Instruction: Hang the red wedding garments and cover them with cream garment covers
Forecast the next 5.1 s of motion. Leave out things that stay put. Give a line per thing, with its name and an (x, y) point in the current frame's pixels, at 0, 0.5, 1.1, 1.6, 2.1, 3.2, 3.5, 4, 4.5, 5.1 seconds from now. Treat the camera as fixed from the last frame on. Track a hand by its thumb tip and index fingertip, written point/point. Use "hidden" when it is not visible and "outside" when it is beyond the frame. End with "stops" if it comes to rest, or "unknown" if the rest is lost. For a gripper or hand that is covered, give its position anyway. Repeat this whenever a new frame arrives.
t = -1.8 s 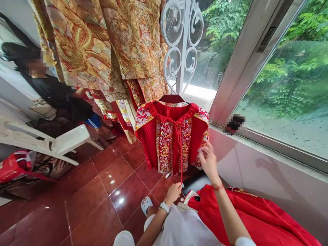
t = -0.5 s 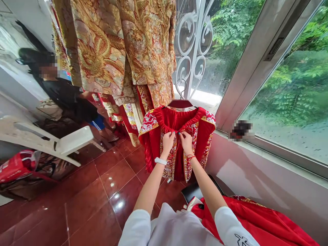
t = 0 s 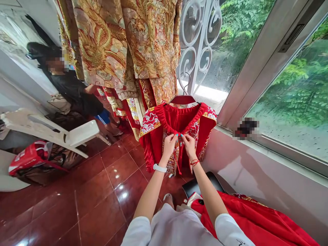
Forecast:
red embroidered drawstring skirt: (178, 137) (170, 135) (176, 136) (180, 151) (179, 172) (175, 187) (173, 188) (173, 171) (184, 176) (175, 159)
left hand: (180, 133)/(175, 142) (159, 138)/(155, 147) (162, 116)/(159, 108) (156, 140)/(162, 131) (158, 180)/(162, 169) (158, 179)/(158, 172) (156, 180)/(158, 173) (141, 163)/(136, 147) (156, 185)/(165, 180) (143, 145)/(148, 144)
right hand: (181, 135)/(181, 140) (178, 154)/(179, 161) (210, 109)/(208, 102) (207, 142)/(207, 141) (194, 160)/(190, 158) (198, 208)/(196, 204) (194, 204)/(192, 201) (206, 158)/(207, 144) (208, 148)/(216, 138) (205, 133)/(221, 118)

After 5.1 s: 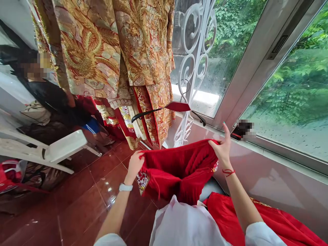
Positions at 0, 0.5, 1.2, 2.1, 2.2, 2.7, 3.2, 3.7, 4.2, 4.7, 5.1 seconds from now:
red embroidered drawstring skirt: (178, 171) (170, 152) (176, 149) (186, 148) (184, 147) (178, 147) (174, 144) (177, 147) (182, 140) (180, 140) (176, 139)
dark red and black hanger: (178, 107) (178, 107) (182, 108) (184, 108) (184, 107) (183, 106) stops
left hand: (141, 157)/(146, 155) (135, 130)/(140, 125) (148, 114)/(151, 113) (163, 117)/(160, 118) (163, 118)/(161, 118) (162, 116)/(162, 115) (161, 96)/(163, 90) (166, 121)/(165, 107) (164, 114)/(164, 109) (162, 116)/(161, 109) (178, 161)/(177, 151)
right hand: (209, 141)/(222, 124) (201, 124)/(207, 113) (209, 130)/(212, 121) (223, 99)/(218, 99) (210, 106)/(206, 104) (200, 115)/(196, 107) (198, 122)/(193, 115) (209, 129)/(210, 126) (230, 101)/(229, 97) (219, 120)/(220, 115) (182, 159)/(178, 151)

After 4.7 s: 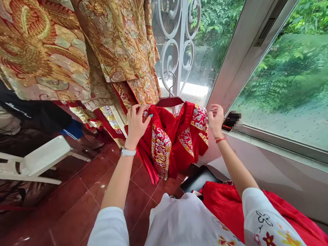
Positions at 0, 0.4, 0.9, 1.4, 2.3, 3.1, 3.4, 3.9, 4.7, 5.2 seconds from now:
red embroidered drawstring skirt: (171, 139) (168, 137) (167, 138) (168, 139) (167, 138) (166, 138) (166, 138) (164, 139) (163, 140) (162, 138)
left hand: (149, 115)/(147, 108) (172, 159)/(170, 149) (167, 162)/(168, 162) (154, 178)/(156, 176) (176, 176)/(177, 176) (172, 174)/(172, 176) (173, 173)/(173, 173) (174, 170)/(174, 173) (171, 164)/(172, 168) (170, 161)/(171, 165)
right hand: (209, 114)/(210, 109) (175, 156)/(171, 149) (177, 164)/(178, 164) (179, 170)/(180, 169) (176, 173)/(174, 172) (176, 170)/(175, 174) (177, 164)/(177, 168) (177, 154)/(177, 159) (177, 151)/(175, 154) (176, 140)/(174, 143)

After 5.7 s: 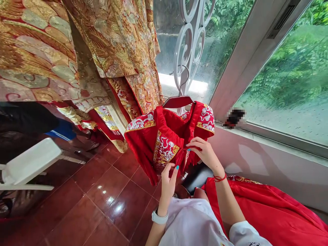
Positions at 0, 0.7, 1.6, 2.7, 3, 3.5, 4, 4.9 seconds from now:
red embroidered drawstring skirt: (168, 139) (169, 140) (170, 139) (170, 139) (169, 138) (170, 137) (173, 141) (177, 146)
left hand: (177, 166)/(177, 168) (179, 164)/(172, 157) (175, 153)/(173, 152) (175, 167)/(174, 171) (176, 169)/(177, 171) (193, 180)/(194, 186) (179, 187)/(181, 188) (156, 94)/(157, 90)
right hand: (190, 147)/(186, 148) (185, 148)/(182, 147) (196, 196)/(189, 195) (180, 148)/(173, 150) (182, 149)/(177, 153) (182, 136)/(180, 141) (183, 134)/(191, 142) (187, 125)/(193, 134)

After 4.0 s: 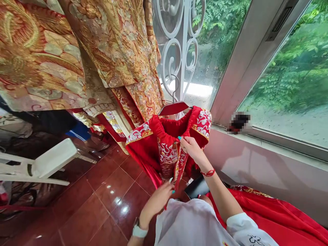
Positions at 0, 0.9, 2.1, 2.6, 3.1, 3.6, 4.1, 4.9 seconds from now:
red embroidered drawstring skirt: (169, 145) (171, 150) (170, 146) (173, 147) (172, 148) (171, 145) (169, 149) (175, 152)
left hand: (174, 192)/(176, 193) (152, 101)/(153, 97) (180, 156)/(179, 151) (178, 163)/(179, 167) (177, 164)/(178, 167) (184, 159)/(185, 162) (191, 162)/(190, 172) unknown
right hand: (176, 138)/(185, 147) (181, 130)/(187, 139) (173, 144)/(171, 145) (208, 133)/(207, 134) unknown

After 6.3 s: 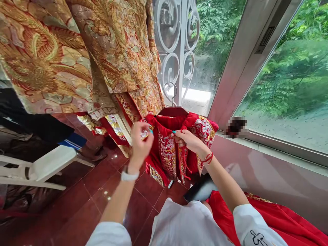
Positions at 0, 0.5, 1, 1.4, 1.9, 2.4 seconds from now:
red embroidered drawstring skirt: (173, 147) (170, 148) (170, 152) (173, 149) (175, 151) (177, 153)
left hand: (157, 132)/(156, 128) (180, 156)/(185, 151) (177, 159)/(177, 164) (183, 154)/(178, 163) (167, 140)/(166, 145) (180, 128)/(187, 132)
right hand: (170, 133)/(175, 138) (173, 124)/(175, 126) (183, 140)/(179, 135) (173, 138)/(169, 138) (186, 138)/(172, 137) (186, 136)/(183, 139)

